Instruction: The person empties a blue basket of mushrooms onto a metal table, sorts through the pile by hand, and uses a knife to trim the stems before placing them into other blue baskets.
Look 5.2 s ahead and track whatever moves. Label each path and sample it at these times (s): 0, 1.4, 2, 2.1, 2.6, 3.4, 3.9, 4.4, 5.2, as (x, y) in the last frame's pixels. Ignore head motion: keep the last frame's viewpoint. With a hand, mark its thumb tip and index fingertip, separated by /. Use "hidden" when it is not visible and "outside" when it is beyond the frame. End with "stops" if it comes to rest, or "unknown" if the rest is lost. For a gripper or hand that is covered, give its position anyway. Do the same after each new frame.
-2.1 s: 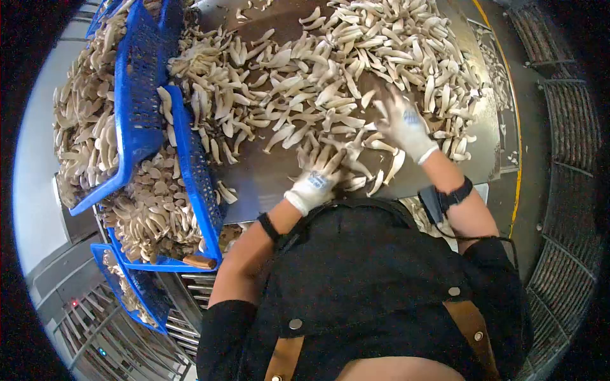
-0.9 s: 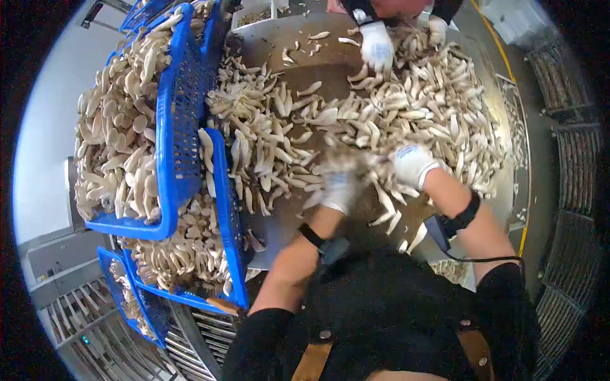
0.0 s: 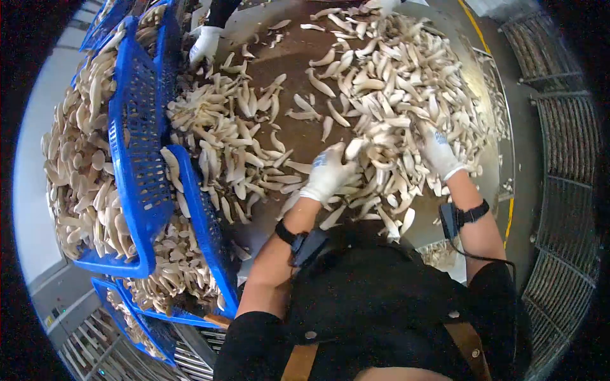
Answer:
pile of loose mushrooms: (396, 119) (424, 113) (431, 134) (431, 139) (407, 116) (403, 110) (396, 112) stops
left hand: (353, 165)/(345, 151) (353, 104)/(345, 94) (359, 189)/(355, 179) (357, 193)/(340, 170) (372, 188)/(357, 154) (349, 178)/(347, 165) (314, 216)/(305, 205) (301, 191)/(301, 183) (337, 165)/(328, 145)
right hand: (416, 138)/(413, 118) (411, 122)/(412, 101) (377, 180)/(376, 157) (378, 172)/(388, 144) (371, 159)/(366, 154) (348, 170)/(343, 154) (308, 191)/(295, 177) (321, 171)/(320, 154) (370, 136)/(368, 112)

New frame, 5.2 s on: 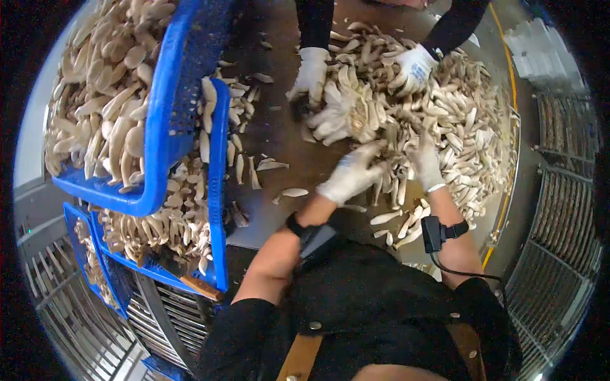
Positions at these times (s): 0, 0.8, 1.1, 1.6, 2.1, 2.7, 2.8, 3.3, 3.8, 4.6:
large mushroom cluster: (348, 110) (321, 137) (274, 144) (303, 123) (303, 120) (291, 160) (290, 157) (300, 118) (328, 110) (337, 117)
pile of loose mushrooms: (443, 133) (451, 153) (443, 152) (446, 156) (459, 138) (445, 125) stops
left hand: (378, 162)/(374, 139) (314, 172)/(301, 141) (289, 177)/(268, 160) (340, 204)/(321, 184) (292, 123)/(264, 104) (306, 191)/(300, 182) (304, 193)/(295, 179) (303, 151)/(279, 135) (321, 150)/(304, 126) (312, 182)/(317, 168)
right hand: (406, 147)/(412, 124) (424, 185)/(435, 159) (432, 205)/(440, 188) (386, 225)/(384, 210) (382, 134)/(388, 124) (319, 205)/(300, 194) (331, 189)/(313, 175) (330, 147)/(333, 139) (346, 149)/(349, 148) (353, 159)/(348, 162)

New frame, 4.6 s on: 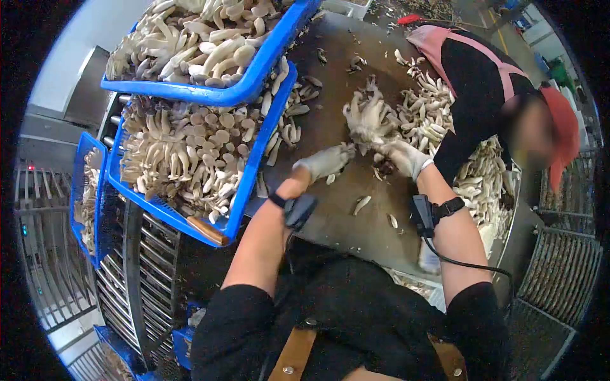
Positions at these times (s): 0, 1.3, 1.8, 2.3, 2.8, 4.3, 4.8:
large mushroom cluster: (370, 118) (351, 122) (351, 122) (351, 122) (358, 124) (345, 140) (345, 134)
knife with wooden handle: (191, 221) (191, 221) (191, 221) (182, 209) (370, 214) (369, 172) (356, 153)
left hand: (343, 160)/(347, 153) (402, 239)/(409, 234) (184, 176)/(188, 160) (257, 43)/(288, 8) (361, 129)/(372, 96) (352, 140)/(345, 133) (350, 131)/(346, 134)
right hand: (377, 152)/(373, 154) (414, 243)/(418, 226) (347, 232)/(340, 209) (228, 234)/(209, 214) (397, 243)/(397, 235) (411, 186)/(403, 179) (401, 157)/(394, 152)

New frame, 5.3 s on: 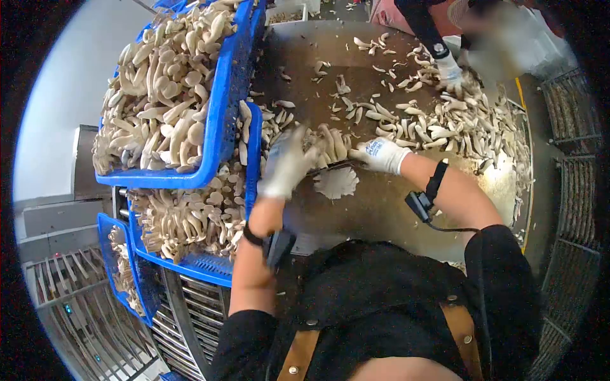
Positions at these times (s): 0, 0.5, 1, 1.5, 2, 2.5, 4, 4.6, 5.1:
large mushroom cluster: (329, 146) (329, 146) (329, 146) (329, 146) (329, 146) (329, 146) (369, 178) (386, 190) (383, 195)
knife with wooden handle: (339, 164) (385, 183) (348, 201) (349, 212) (181, 272) (205, 271) (218, 276) stops
mushroom root base slice: (335, 182) (333, 194) (268, 297) hidden hidden hidden hidden hidden hidden
left hand: (324, 149)/(309, 131) (338, 210)/(333, 186) (259, 295)/(267, 287) (255, 296)/(245, 288) (263, 283)/(261, 274) (277, 277)/(276, 270) (388, 202)/(387, 182) (399, 202)/(401, 193) (390, 203)/(395, 193)
right hand: (366, 163)/(356, 155) (411, 205)/(415, 191) (378, 218)/(375, 205) (377, 233)/(369, 221) (205, 284)/(196, 271) (218, 284)/(219, 271) (383, 181)/(387, 156) (406, 191)/(402, 180) (398, 197)/(398, 184)

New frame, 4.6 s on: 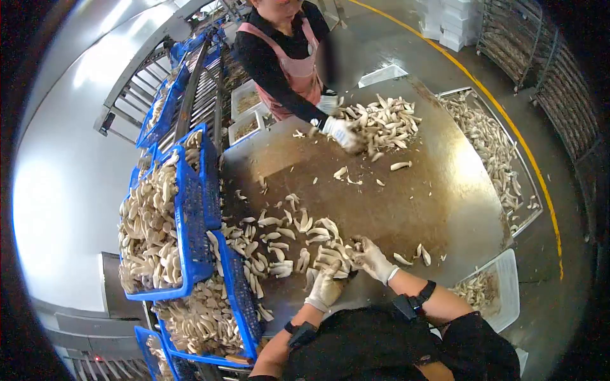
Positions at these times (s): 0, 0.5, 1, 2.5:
large mushroom cluster: (337, 259) (328, 268) (313, 273) (309, 277)
left hand: (341, 267)/(343, 258) (332, 271)/(335, 261) (322, 271)/(323, 264) (313, 262)/(305, 248)
right hand: (347, 255)/(343, 246) (336, 264)/(332, 253) (340, 248)/(336, 244) (326, 230)/(329, 218)

